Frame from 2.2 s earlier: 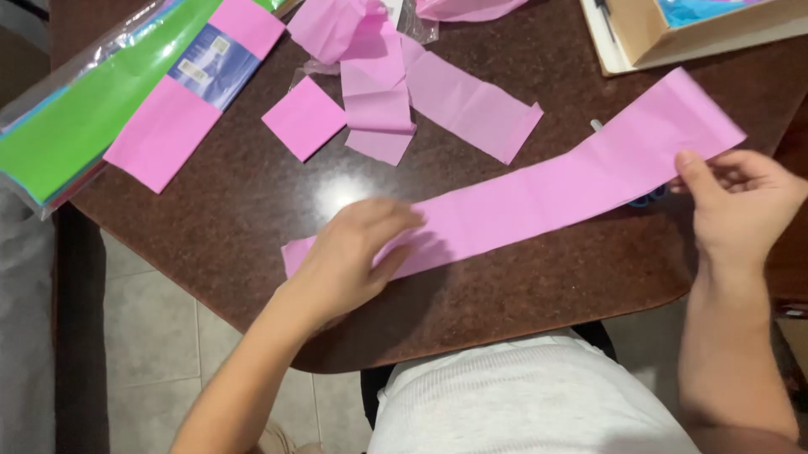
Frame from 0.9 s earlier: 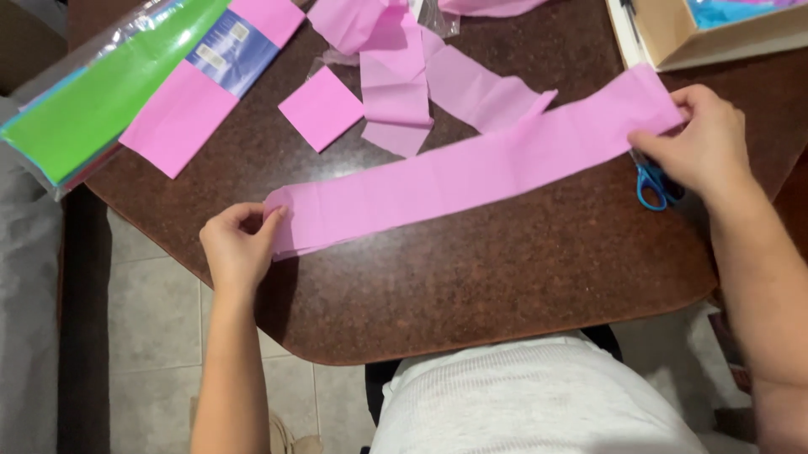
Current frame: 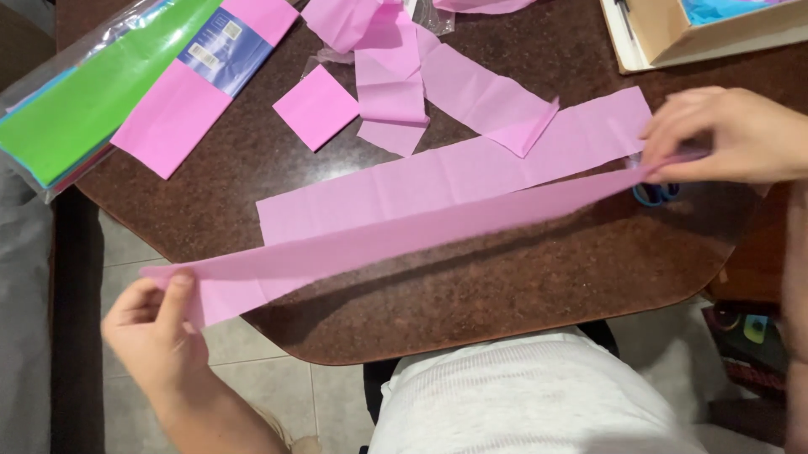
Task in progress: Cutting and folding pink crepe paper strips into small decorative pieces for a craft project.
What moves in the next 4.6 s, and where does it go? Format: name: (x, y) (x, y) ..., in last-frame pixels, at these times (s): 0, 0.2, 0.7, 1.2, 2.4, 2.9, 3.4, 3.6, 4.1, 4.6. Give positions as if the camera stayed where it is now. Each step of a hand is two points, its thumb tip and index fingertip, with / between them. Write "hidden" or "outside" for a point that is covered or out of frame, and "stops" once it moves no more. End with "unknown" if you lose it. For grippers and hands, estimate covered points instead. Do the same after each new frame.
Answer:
pink crepe paper strip: (417, 233) (437, 233) (457, 268) (461, 281) (495, 235) (468, 262) (489, 219) (485, 230) (481, 234) (482, 238)
left hand: (185, 274)/(177, 283) (217, 262)/(209, 264) (259, 280)/(238, 278) (261, 294)/(238, 309) (416, 257)/(417, 258) (459, 275)/(436, 229) (447, 163)/(427, 117) (453, 175)/(447, 145) (464, 188)/(456, 177) (470, 193)/(461, 183)
right hand: (657, 184)/(646, 175) (689, 177)/(692, 168) (678, 207)/(690, 205) (667, 264)/(678, 267) (449, 284)/(449, 284) (460, 255)/(465, 216) (473, 145)/(489, 138) (462, 170)/(475, 159) (474, 181)/(483, 170) (477, 183)/(491, 172)

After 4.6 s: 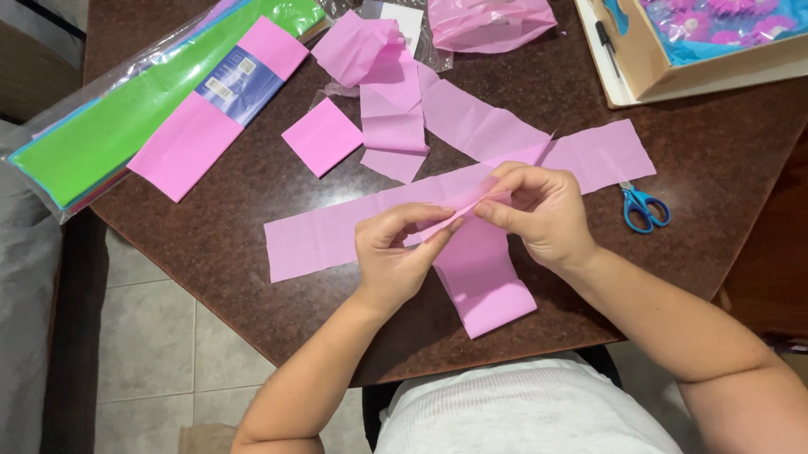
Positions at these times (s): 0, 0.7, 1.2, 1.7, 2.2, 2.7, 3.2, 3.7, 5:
pink crepe paper strip: (477, 262) (476, 264) (477, 263) (475, 263) (474, 262) (386, 197) (375, 149) (448, 247) (461, 272)
blue-handled scissors: (635, 199) (635, 199) (635, 199) (635, 199) (635, 199) (635, 199) (635, 199) (635, 199) (651, 310)
left hand: (465, 220)/(456, 211) (466, 214)/(458, 202) (470, 212)/(460, 203) (459, 207)/(451, 196) (463, 214)/(449, 200) (322, 135)/(308, 135) (261, 129)/(257, 134) (422, 238)/(394, 145) (464, 255)/(470, 231)
right hand: (472, 211)/(486, 201) (472, 216)/(481, 203) (472, 211)/(483, 208) (469, 204)/(479, 204) (454, 237)/(450, 183) (444, 268)/(441, 250) (467, 181)/(474, 168) (517, 170)/(501, 141) (675, 349)/(617, 322)

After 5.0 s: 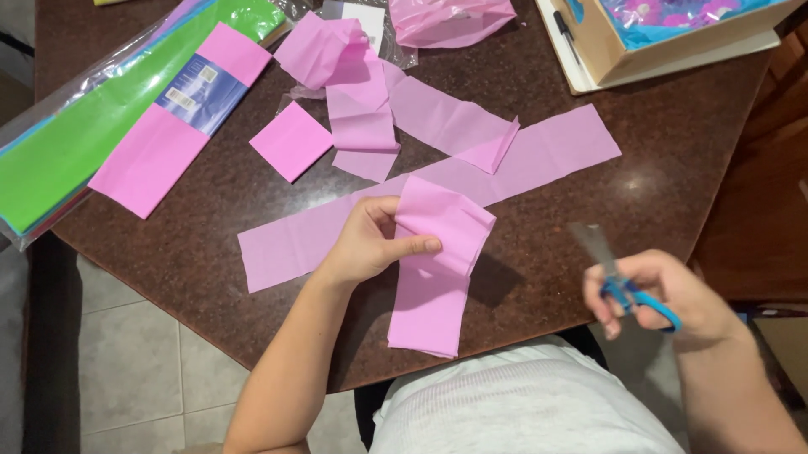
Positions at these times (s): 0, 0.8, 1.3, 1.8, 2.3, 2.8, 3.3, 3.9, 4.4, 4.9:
pink crepe paper strip: (436, 265) (443, 270) (441, 283) (442, 285) (444, 294) (458, 304) (459, 303) (460, 305) (465, 308) (469, 310)
blue-handled scissors: (619, 285) (545, 283) (543, 293) (547, 296) (546, 308) (545, 307) (545, 313) (534, 306) (528, 301) (530, 309)
left hand: (438, 248)/(442, 223) (444, 276)/(455, 249) (456, 298)/(457, 276) (455, 300)/(453, 280) (464, 311)/(483, 274) (461, 327)/(473, 302) (465, 324)/(481, 296) (468, 328)/(483, 300) (478, 330)/(488, 312) (480, 332)/(491, 316)
right hand: (642, 321)/(590, 300) (560, 305)/(556, 321) (588, 309)/(551, 330) (588, 318)/(567, 337) (588, 324)/(566, 344) (593, 308)/(562, 345) (588, 327)/(567, 351) (581, 313)/(557, 343) (570, 305)/(552, 340) (567, 320)/(556, 343)

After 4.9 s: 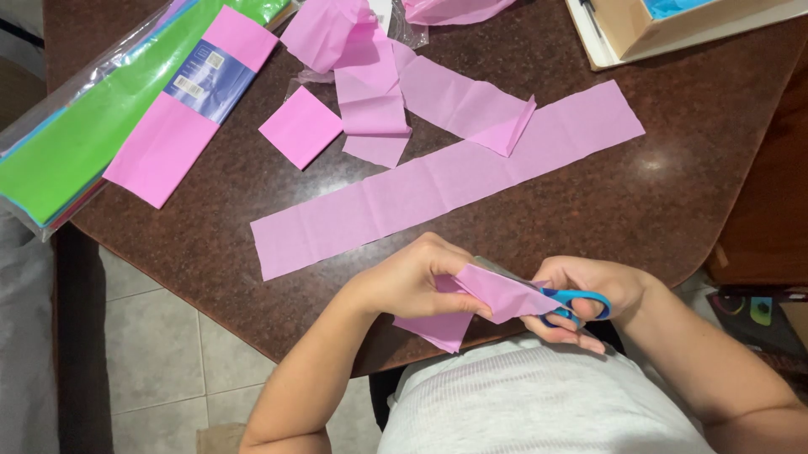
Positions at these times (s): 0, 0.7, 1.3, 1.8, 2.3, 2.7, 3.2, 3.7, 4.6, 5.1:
blue-handled scissors: (543, 293) (542, 286) (534, 278) (532, 276) (527, 272) (530, 277) (544, 288) (532, 280) (543, 286) (539, 282)
left hand: (491, 317)/(502, 301) (495, 312)/(499, 300) (494, 310)/(500, 296) (492, 311)/(499, 293) (489, 310)/(498, 289) (489, 308)/(497, 293) (485, 303)/(497, 285) (493, 304)/(503, 266) (489, 271)/(491, 269) (490, 265)/(490, 265)
right hand: (582, 304)/(570, 327) (585, 301)/(571, 320) (574, 294)/(562, 316) (575, 300)/(546, 311) (561, 297)/(534, 308) (575, 299)/(548, 318) (591, 308)/(539, 324) (569, 305)/(539, 314) (578, 311)/(518, 315) (566, 315)/(548, 320)

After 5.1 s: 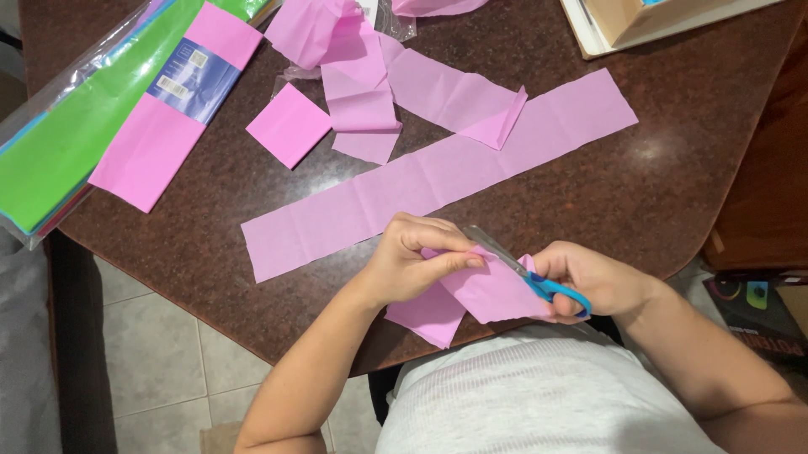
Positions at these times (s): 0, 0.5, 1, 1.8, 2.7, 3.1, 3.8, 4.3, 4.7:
pink crepe paper strip: (462, 290) (453, 251) (412, 218) (428, 193) (430, 187) (429, 193) (429, 175) (429, 178) (426, 187)
blue-handled scissors: (533, 277) (568, 173) (551, 172) (531, 170) stops
short pink crepe paper piece: hidden (432, 284) (402, 234) stops
left hand: (483, 261)/(483, 261) (446, 200)/(447, 195) (361, 146)/(368, 140) (458, 204)/(430, 157) (393, 155)/(421, 169) (400, 153)/(420, 167) (403, 157)/(409, 157) (414, 156)/(420, 158) (396, 155)/(416, 164)
right hand: (561, 310)/(544, 315) (576, 194)/(600, 181) (594, 190)/(596, 173) (461, 131)/(465, 108) (460, 210)/(449, 216) (462, 208)/(452, 218) (466, 211)/(471, 190) (457, 215)/(457, 206) (447, 224)/(447, 220)

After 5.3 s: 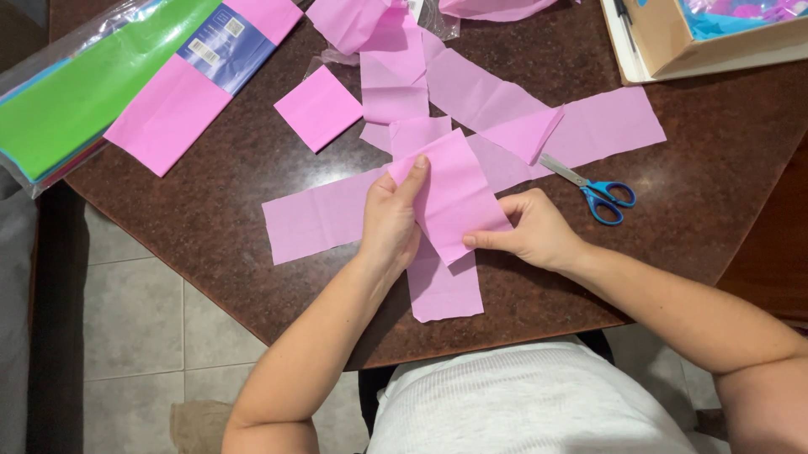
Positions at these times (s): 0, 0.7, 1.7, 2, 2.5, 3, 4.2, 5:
pink crepe paper strip: (451, 195) (466, 197) (489, 213) (475, 202) (476, 225) (467, 225) (470, 225) (485, 252)
blue-handled scissors: (590, 188) (590, 188) (590, 188) (596, 197) (595, 242) (619, 266) (632, 282) (603, 298)
left hand: (426, 150)/(433, 160) (460, 181)/(472, 179) (486, 204)/(481, 207) (461, 191)/(457, 203) (462, 212)/(470, 208) (456, 207)/(452, 210) (454, 210)/(446, 215) (468, 244)/(477, 229)
right hand: (463, 242)/(466, 224) (475, 221)/(478, 202) (516, 178)/(521, 175) (602, 190)/(609, 172) (620, 245)/(621, 234) (606, 285)/(612, 297) (669, 301)/(630, 326) (633, 317)/(612, 339)

